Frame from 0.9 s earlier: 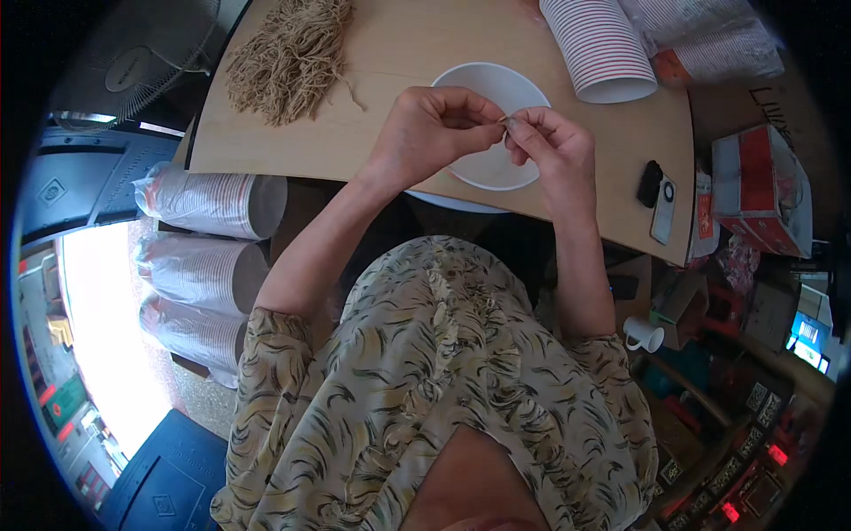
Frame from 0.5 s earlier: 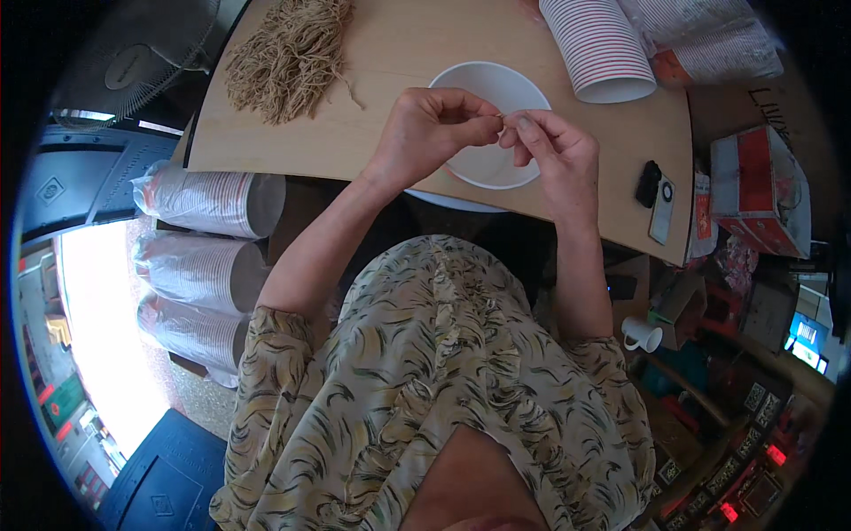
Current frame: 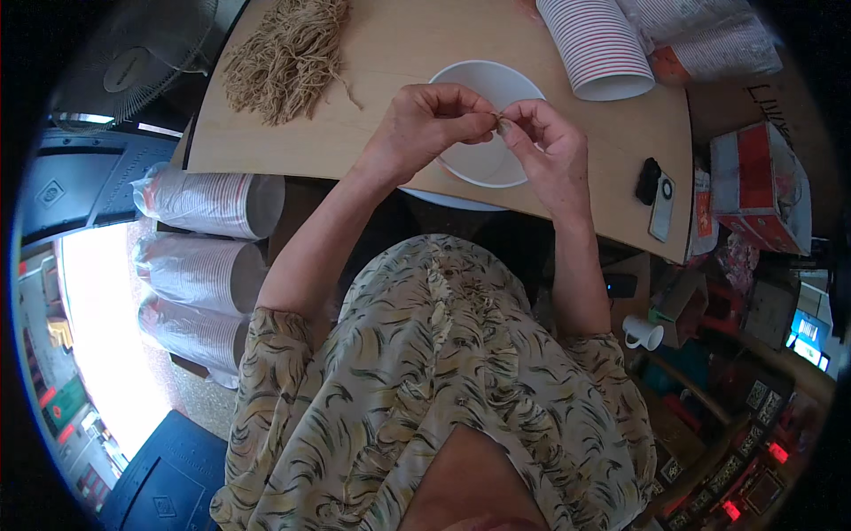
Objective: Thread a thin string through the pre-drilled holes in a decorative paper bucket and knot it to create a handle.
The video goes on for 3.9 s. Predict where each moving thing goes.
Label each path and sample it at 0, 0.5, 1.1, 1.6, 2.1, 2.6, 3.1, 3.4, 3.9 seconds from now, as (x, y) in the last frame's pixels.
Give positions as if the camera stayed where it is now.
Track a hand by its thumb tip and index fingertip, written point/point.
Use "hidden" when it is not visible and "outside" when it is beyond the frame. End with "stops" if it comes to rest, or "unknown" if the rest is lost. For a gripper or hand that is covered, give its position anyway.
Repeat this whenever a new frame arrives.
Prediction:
white paper bucket: (487, 123) (488, 125) (490, 128) (489, 138) stops
left hand: (487, 117)/(490, 115) (487, 123)/(491, 117) (488, 129)/(488, 120) (486, 122)/(487, 113) (485, 121)/(488, 110) (474, 114)/(480, 121) (474, 113)/(478, 115) (473, 110)/(474, 119) (477, 121)/(477, 125)
right hand: (503, 125)/(503, 118) (505, 123)/(497, 116) (503, 128)/(501, 125) (507, 121)/(497, 115) (512, 117)/(505, 115) (512, 116)/(507, 113) (510, 118)/(504, 117) (511, 119)/(505, 114) (522, 108)/(511, 108)

